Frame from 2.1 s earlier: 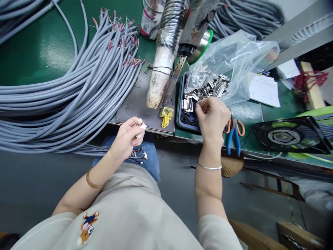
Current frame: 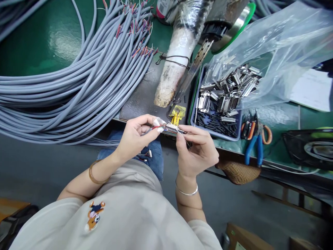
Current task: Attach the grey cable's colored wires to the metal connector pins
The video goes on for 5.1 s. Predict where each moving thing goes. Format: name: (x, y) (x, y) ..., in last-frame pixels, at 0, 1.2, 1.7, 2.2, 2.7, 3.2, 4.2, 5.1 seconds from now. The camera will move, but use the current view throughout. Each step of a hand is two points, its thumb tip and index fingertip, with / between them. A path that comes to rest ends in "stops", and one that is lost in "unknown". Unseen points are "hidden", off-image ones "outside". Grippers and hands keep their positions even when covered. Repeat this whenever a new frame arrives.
grey cable with colored wires: (148, 130) (152, 121) (151, 123) stops
metal multi-pin connector: (173, 129) (174, 119) (171, 120) (171, 119) (170, 118) stops
left hand: (168, 131)/(158, 130) (168, 119)/(160, 120) (168, 122)/(160, 121) (164, 121)/(158, 122) (165, 120)/(159, 122) (161, 121)/(158, 123) stops
right hand: (176, 133)/(178, 137) (175, 128)/(176, 130) (174, 129)/(177, 133) (172, 127)/(175, 131) (171, 128)/(174, 132) (172, 125)/(175, 130) (171, 126)/(175, 130) (167, 128)/(170, 132)

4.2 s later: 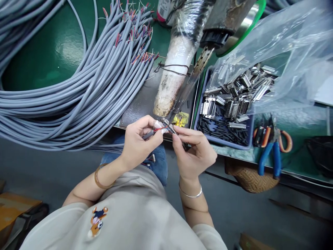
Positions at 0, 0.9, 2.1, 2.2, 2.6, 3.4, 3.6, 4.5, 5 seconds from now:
grey cable with colored wires: (148, 135) (149, 133) (147, 140) (147, 140) (147, 142) (147, 149) (148, 147) (145, 142) (150, 136)
metal multi-pin connector: (168, 126) (168, 127) (165, 139) (165, 139) (170, 139) (164, 143) (164, 140) (161, 137) (168, 128)
left hand: (164, 132)/(158, 134) (163, 132)/(159, 134) (156, 142)/(158, 138) (156, 142)/(157, 138) (157, 146)/(158, 140) (167, 152)/(158, 140) (168, 146)/(157, 143) (156, 144)/(147, 141) (167, 132)/(157, 133)
right hand: (172, 135)/(175, 140) (168, 136)/(171, 142) (164, 148)/(162, 135) (160, 150)/(157, 136) (170, 141)/(168, 135) (163, 143)/(162, 147) (169, 145)/(165, 148) (168, 144)/(170, 147) (172, 141)/(174, 146)

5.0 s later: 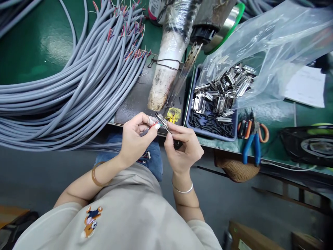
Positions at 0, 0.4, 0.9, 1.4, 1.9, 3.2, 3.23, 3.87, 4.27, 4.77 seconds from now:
grey cable with colored wires: (145, 131) (144, 128) (145, 126) (144, 127) (144, 128) (143, 138) stops
metal multi-pin connector: (163, 122) (164, 120) (164, 119) (164, 119) (163, 120) (159, 131) (159, 132) (163, 133) (159, 132) (158, 132)
thin silver solder wire: hidden hidden hidden hidden hidden (184, 128) (184, 128) (184, 128) (184, 129) (177, 131)
left hand: (162, 126)/(152, 128) (161, 123)/(153, 124) (163, 121)/(154, 123) (163, 121)/(152, 124) (161, 122)/(153, 125) (155, 142)/(154, 136) (155, 141)/(154, 136) (163, 142)/(156, 138) (155, 140)/(149, 137) (147, 141)/(144, 139)
right hand: (167, 135)/(168, 139) (167, 131)/(170, 134) (166, 129)/(169, 134) (167, 128)/(169, 133) (163, 129)/(166, 133) (159, 141)/(157, 142) (159, 142)/(157, 143) (157, 142)/(156, 142) (156, 143)/(154, 143) (147, 152)/(143, 147)

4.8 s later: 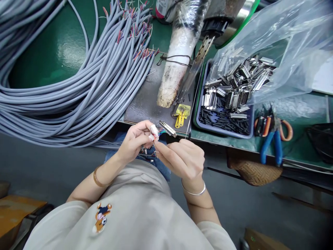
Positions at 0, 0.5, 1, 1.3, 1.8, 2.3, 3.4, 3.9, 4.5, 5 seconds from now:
grey cable with colored wires: (152, 136) (147, 134) (149, 134) (151, 134) (151, 131) (154, 125) (155, 124) (154, 126) (153, 128) (153, 125)
metal multi-pin connector: (168, 128) (165, 127) (166, 127) (166, 126) (168, 121) (171, 117) (173, 115) (171, 115) (172, 118) (171, 114)
thin silver solder wire: (188, 127) (200, 128) hidden hidden hidden hidden hidden hidden hidden hidden
left hand: (157, 138)/(154, 136) (148, 139)/(147, 136) (156, 135)/(151, 134) (168, 136)/(155, 132) (168, 128)/(159, 128) (167, 123)/(163, 122) (170, 122)/(163, 123) (171, 123)/(167, 122) (171, 124)/(164, 125) (167, 121)/(165, 122)
right hand: (157, 149)/(153, 143) (190, 147)/(190, 132) (176, 137)/(178, 139) (172, 133)/(173, 135) (172, 132)/(172, 136) (175, 127)/(177, 131) (174, 125)/(176, 131) (177, 124)/(177, 126) (179, 126)/(181, 128) (174, 123)/(175, 126)

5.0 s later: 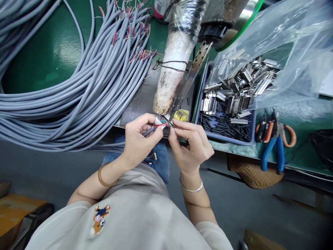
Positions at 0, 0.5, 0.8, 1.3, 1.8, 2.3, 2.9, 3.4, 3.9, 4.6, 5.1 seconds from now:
grey cable with colored wires: (148, 131) (148, 132) (150, 131) (152, 146) (146, 146) (148, 140) (153, 135) (150, 134) stops
metal multi-pin connector: (168, 120) (166, 122) (169, 127) (177, 141) (167, 142) (165, 136) (168, 130) (169, 124) stops
thin silver solder wire: hidden hidden hidden (186, 108) (186, 120) (196, 125) (193, 126) hidden hidden hidden hidden
left hand: (163, 128)/(161, 129) (163, 128)/(159, 130) (170, 130)/(158, 131) (163, 153)/(164, 151) (156, 150)/(149, 147) (162, 141)/(151, 139) (165, 134)/(153, 134) (168, 131)/(161, 132) (166, 127)/(159, 128) (166, 126)/(159, 130) (168, 128)/(160, 129)
right hand: (170, 129)/(171, 133) (166, 131)/(168, 136) (172, 137)/(175, 140) (180, 136)/(182, 141) (170, 140)/(173, 144) (192, 148)/(197, 145) (188, 144)/(195, 140) (172, 135)/(172, 141) (173, 132)/(176, 138) stops

